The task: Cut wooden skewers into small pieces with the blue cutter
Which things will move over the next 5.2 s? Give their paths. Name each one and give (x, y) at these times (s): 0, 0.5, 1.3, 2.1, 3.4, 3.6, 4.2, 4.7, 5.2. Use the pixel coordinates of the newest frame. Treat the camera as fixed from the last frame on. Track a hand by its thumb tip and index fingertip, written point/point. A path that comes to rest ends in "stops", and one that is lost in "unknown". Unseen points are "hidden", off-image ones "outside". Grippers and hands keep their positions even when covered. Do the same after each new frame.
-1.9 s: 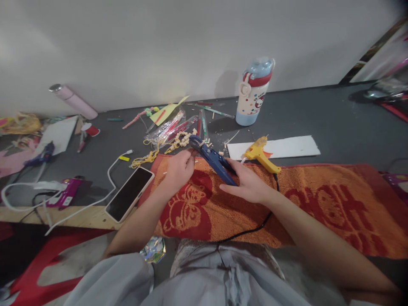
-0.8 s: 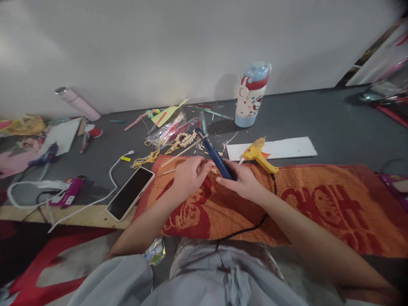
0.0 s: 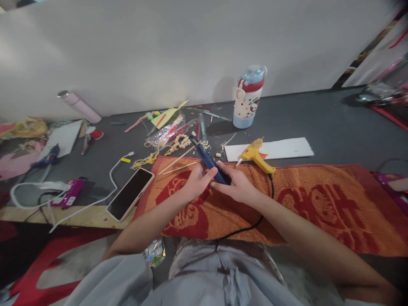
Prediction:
wooden skewer: (177, 160) (179, 157) (173, 155) (187, 153) (187, 150) (187, 149) (179, 157) (178, 158) (183, 158)
left hand: (217, 168)/(217, 162) (211, 162)/(210, 158) (186, 155)/(185, 160) (187, 156)/(190, 163) (188, 156)/(190, 164) (189, 154)/(191, 157) (221, 168)/(220, 163) (219, 168)/(218, 165) (219, 165)/(219, 165)
right hand: (212, 184)/(209, 165) (213, 179)/(212, 167) (214, 187)/(216, 183) (215, 188)/(215, 165) (215, 185)/(213, 165) (214, 185)/(212, 165) (212, 182)/(210, 166) (211, 182)/(211, 170) (213, 176)/(211, 172)

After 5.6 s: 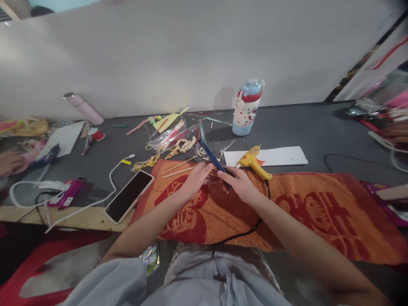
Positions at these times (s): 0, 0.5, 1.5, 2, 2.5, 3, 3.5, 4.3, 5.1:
blue cutter: (213, 159) (222, 155) (224, 147) (231, 150) (223, 155) (220, 156) stops
left hand: (215, 164)/(216, 168) (203, 135)/(202, 132) (205, 117)/(202, 118) (202, 136)/(201, 136) (208, 180)/(212, 178) (207, 183)/(211, 183) (209, 180)/(210, 178) (208, 190)/(211, 185) (204, 178)/(206, 175)
right hand: (217, 172)/(216, 175) (224, 162)/(225, 172) (226, 157)/(223, 164) (231, 158)/(232, 168) (222, 167)/(225, 173) stops

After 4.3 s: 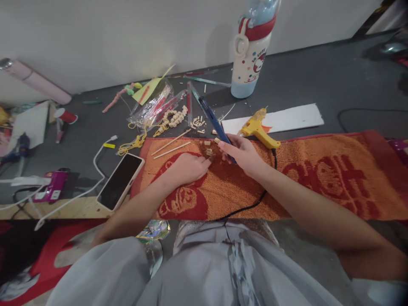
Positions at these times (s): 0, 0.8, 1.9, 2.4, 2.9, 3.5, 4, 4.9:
wooden skewer: (172, 150) (172, 150) (172, 150) (172, 150) (188, 143) (183, 145) (194, 149) (202, 158)
left hand: (205, 167)/(208, 162) (199, 155)/(201, 151) (200, 158)/(201, 157) (203, 162)/(205, 159) (185, 147)/(185, 149) (183, 147)/(181, 146) (193, 153)/(193, 153) (203, 159)/(202, 160)

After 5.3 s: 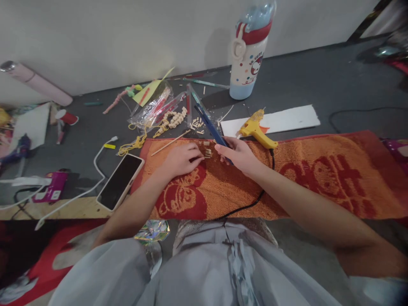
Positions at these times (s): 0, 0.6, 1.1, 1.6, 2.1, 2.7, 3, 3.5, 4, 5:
blue cutter: (212, 130) (213, 131) (213, 131) (213, 132) (213, 133) (212, 133) (212, 133) (212, 133) (213, 132) (205, 141)
wooden skewer: (202, 158) (202, 157) (203, 156) (203, 156) (203, 156) (204, 156) (204, 156) (204, 156) (203, 154) (174, 122)
left hand: (202, 158)/(202, 159) (203, 158)/(204, 158) (203, 158)/(203, 159) (203, 157)/(201, 158) (203, 157)/(202, 159) (203, 157)/(203, 158) (203, 157)/(203, 158) (202, 158)/(203, 158) (202, 157)/(201, 159) (181, 124)/(176, 127)
right hand: (214, 145)/(216, 147) (213, 146)/(216, 148) (213, 146)/(215, 148) (213, 147)/(215, 148) (213, 147)/(215, 148) (213, 148)/(215, 148) (213, 148)/(214, 147) (213, 148)/(213, 147) (214, 147)/(214, 146) (210, 162)/(208, 141)

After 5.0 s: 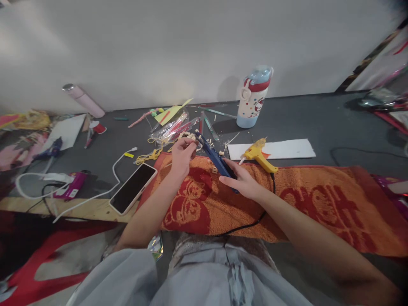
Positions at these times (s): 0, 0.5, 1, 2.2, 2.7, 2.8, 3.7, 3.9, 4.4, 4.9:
left hand: (197, 143)/(192, 145) (195, 147)/(192, 148) (195, 147)/(191, 150) (195, 147)/(193, 149) (195, 150)/(193, 153) (196, 150)/(193, 154) (221, 160)/(217, 159) (224, 162)/(222, 154) (224, 160)/(220, 154) (196, 149)/(199, 145)
right hand: (218, 177)/(217, 159) (218, 180)/(216, 159) (220, 176)/(215, 160) (221, 172)/(217, 162) (222, 175)/(216, 160) (222, 174)/(216, 160) (223, 166)/(217, 158) (218, 170)/(214, 159) stops

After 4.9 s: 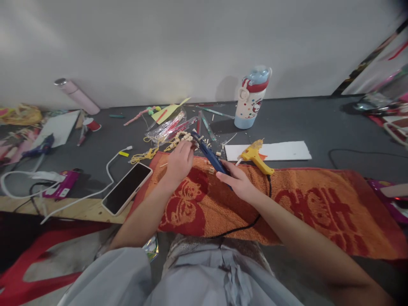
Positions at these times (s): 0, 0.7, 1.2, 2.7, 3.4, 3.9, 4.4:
wooden skewer: (191, 144) (186, 149) (186, 151) (186, 151) (194, 144) (184, 147) (184, 148)
left hand: (192, 149)/(195, 146) (188, 150)/(194, 155) (190, 149)/(194, 155) (193, 151)/(194, 159) (203, 154)/(198, 157) (221, 163)/(220, 160) (220, 164)/(218, 161)

